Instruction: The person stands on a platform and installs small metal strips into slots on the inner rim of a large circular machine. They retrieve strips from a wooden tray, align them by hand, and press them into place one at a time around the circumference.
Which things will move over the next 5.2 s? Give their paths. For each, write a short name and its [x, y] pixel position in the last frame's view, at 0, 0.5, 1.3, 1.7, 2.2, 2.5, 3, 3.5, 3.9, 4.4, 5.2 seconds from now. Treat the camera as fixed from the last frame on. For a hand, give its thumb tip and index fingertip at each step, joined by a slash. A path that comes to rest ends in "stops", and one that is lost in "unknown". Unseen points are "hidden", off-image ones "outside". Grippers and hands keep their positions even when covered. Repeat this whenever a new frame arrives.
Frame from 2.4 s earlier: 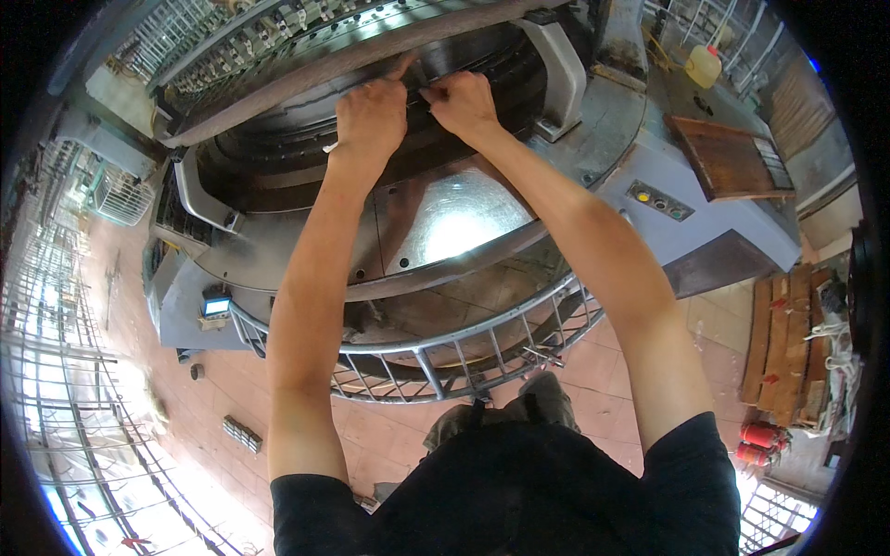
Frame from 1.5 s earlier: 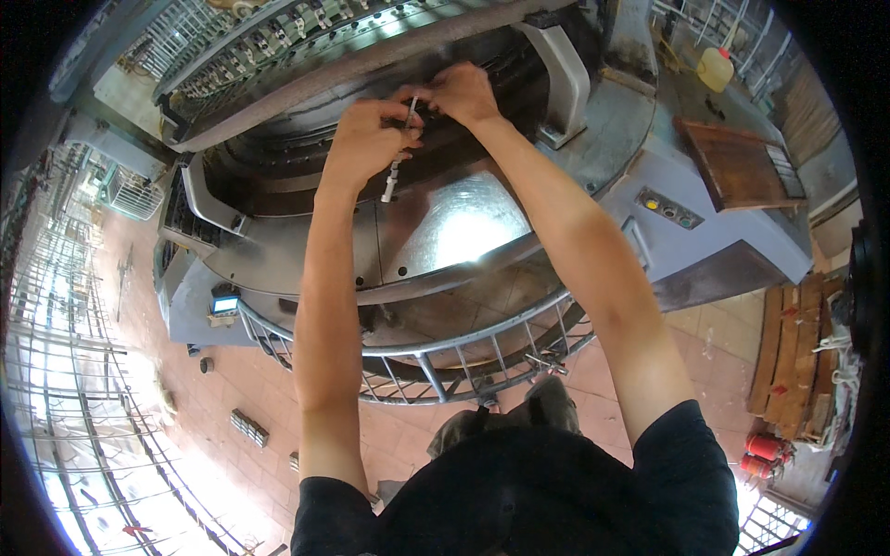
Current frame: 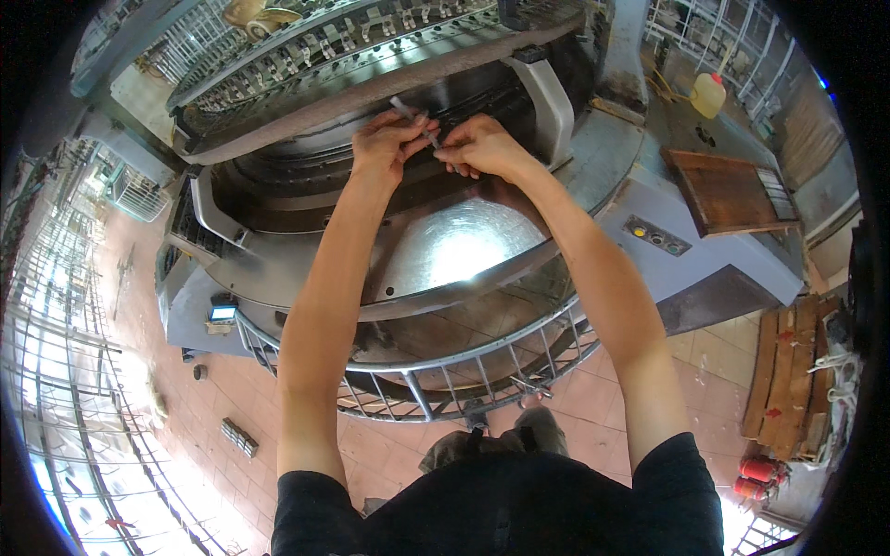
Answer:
narrow bunch of thin metal strips: [416, 122] [442, 116] [444, 115] [444, 114] [444, 115] [443, 114] [443, 115] [445, 114] [444, 116] [441, 122] [422, 99]
left hand: [417, 119]/[415, 113] [428, 138]/[430, 120] [427, 137]/[431, 122] [427, 138]/[432, 124] [430, 140]/[434, 126] [431, 140]/[435, 126] [431, 140]/[436, 126] [433, 142]/[439, 125] [415, 147]/[430, 111] [415, 150]/[424, 147] [395, 127]/[417, 103]
right hand: [437, 155]/[445, 163] [456, 142]/[465, 148] [458, 141]/[466, 147] [457, 142]/[466, 144] [457, 144]/[464, 141] [457, 144]/[465, 145] [456, 145]/[465, 145] [458, 146]/[465, 145] [455, 146]/[461, 145] [448, 145]/[456, 143] [426, 117]/[431, 115]

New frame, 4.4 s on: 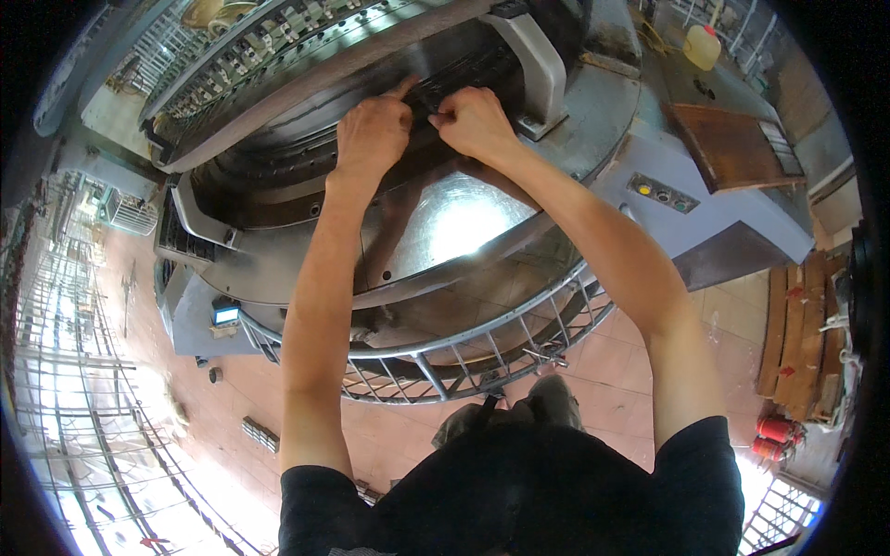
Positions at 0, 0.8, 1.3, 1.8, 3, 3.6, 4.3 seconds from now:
narrow bunch of thin metal strips: [423, 92] [400, 70] [400, 63] hidden hidden hidden hidden
left hand: [399, 124]/[408, 120] [375, 102]/[395, 75] [365, 108]/[380, 98] [383, 147]/[397, 135] [396, 143]/[406, 133] [364, 168]/[367, 150] [204, 53]/[190, 36]
right hand: [434, 115]/[441, 112] [407, 89]/[413, 86] [393, 87]/[420, 77] [398, 85]/[428, 84] [407, 77]/[398, 81] [344, 128]/[335, 121] [376, 146]/[373, 143]

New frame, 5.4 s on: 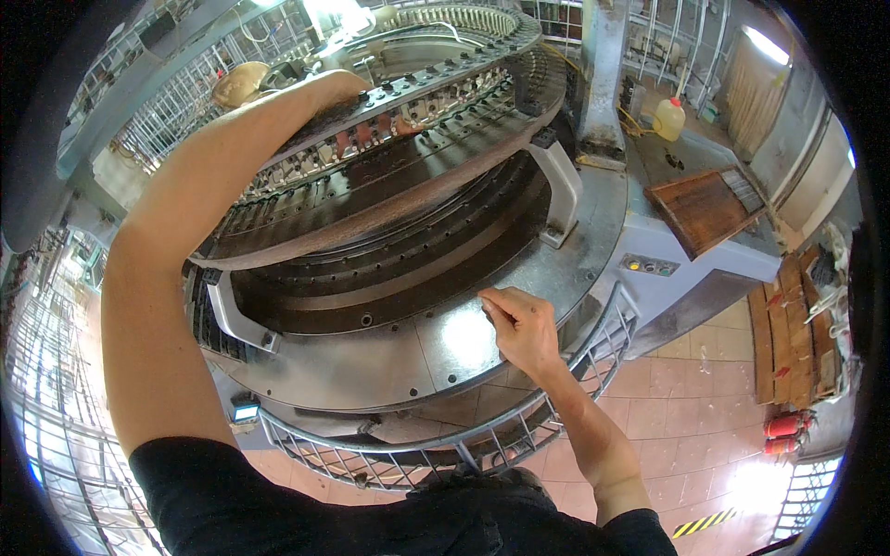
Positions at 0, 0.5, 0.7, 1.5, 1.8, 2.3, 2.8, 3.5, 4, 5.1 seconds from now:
left hand: [392, 107]/[393, 122] [365, 100]/[349, 110] [363, 102]/[348, 108] [355, 121]/[345, 131] [338, 116]/[333, 119] [318, 116]/[312, 117] [305, 117]/[299, 117] [288, 121]/[283, 121] [311, 118]/[300, 121] [351, 105]/[342, 111]

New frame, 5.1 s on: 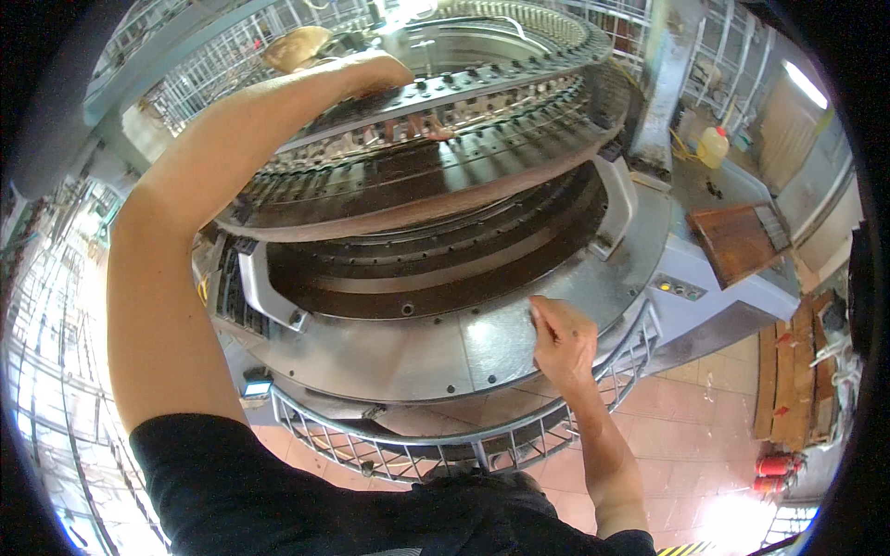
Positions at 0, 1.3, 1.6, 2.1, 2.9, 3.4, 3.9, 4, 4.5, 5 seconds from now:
left hand: [407, 87]/[395, 91] [363, 252]/[361, 236] [398, 252]/[393, 247] [605, 345]/[623, 334] [755, 344]/[748, 323] [768, 296]/[764, 279] [761, 220]/[749, 223] [757, 216]/[744, 221] [746, 207]/[741, 226] [755, 214]/[753, 208]
right hand: [539, 310]/[537, 301] [530, 294]/[531, 284] [524, 316]/[524, 306] [611, 391]/[631, 362] [755, 238]/[758, 237] [757, 240]/[761, 239] [759, 243]/[761, 242] [760, 242]/[762, 241] [759, 236]/[763, 235] [766, 241]/[767, 228]

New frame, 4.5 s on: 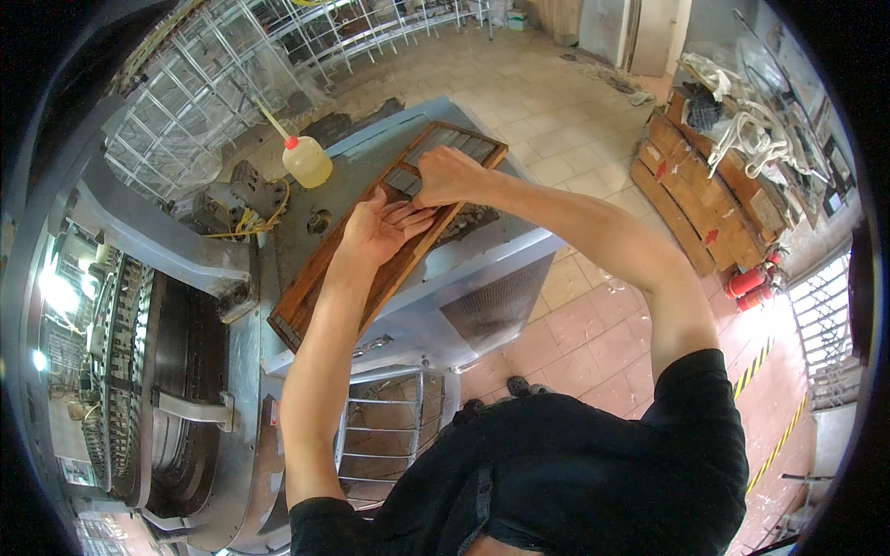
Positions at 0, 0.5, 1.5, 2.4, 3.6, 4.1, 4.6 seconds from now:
wide stack of thin metal strips: [410, 186] [387, 184] [384, 454] outside outside outside outside
metal air blow gun with hose: [384, 501] [384, 501] [384, 501] [384, 501] outside outside outside
left hand: [379, 186]/[407, 200] [399, 179]/[399, 169] [417, 451]/[412, 419] outside outside outside outside
right hand: [423, 199]/[440, 183] [418, 210]/[415, 187] [380, 433]/[351, 411] [392, 312]/[383, 306] outside outside outside

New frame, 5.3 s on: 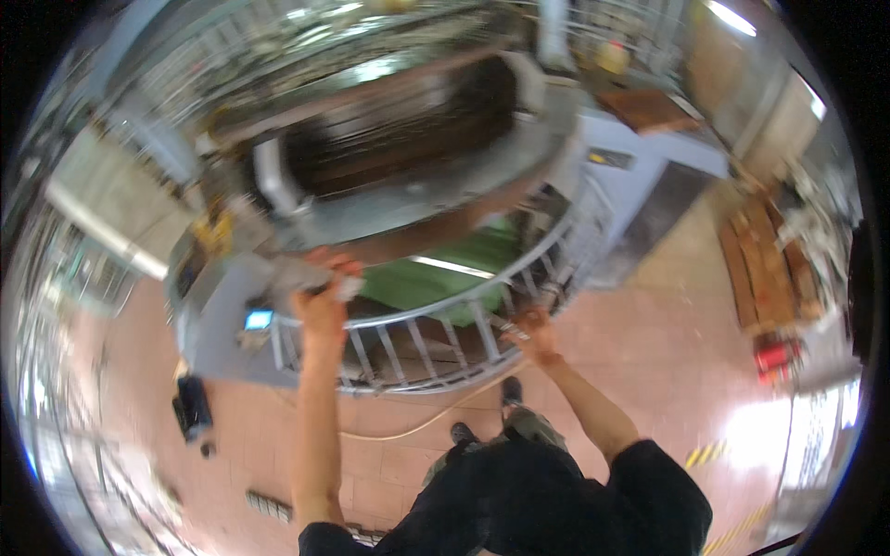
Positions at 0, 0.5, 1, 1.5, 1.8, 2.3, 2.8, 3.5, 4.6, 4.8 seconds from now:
wide stack of thin metal strips: [314, 279] [308, 214] [315, 215] [314, 211] stops
left hand: [341, 280]/[324, 249] [331, 199]/[316, 185] [332, 200]/[315, 186] [336, 200]/[320, 185] [337, 200]/[320, 184] [338, 199]/[323, 185] stops
right hand: [502, 337]/[512, 321] [602, 190]/[604, 184] [619, 165]/[612, 157] [618, 160]/[609, 152] [618, 162]/[607, 152] [614, 163]/[606, 151] [604, 161]/[604, 163] [599, 161]/[598, 162] stops

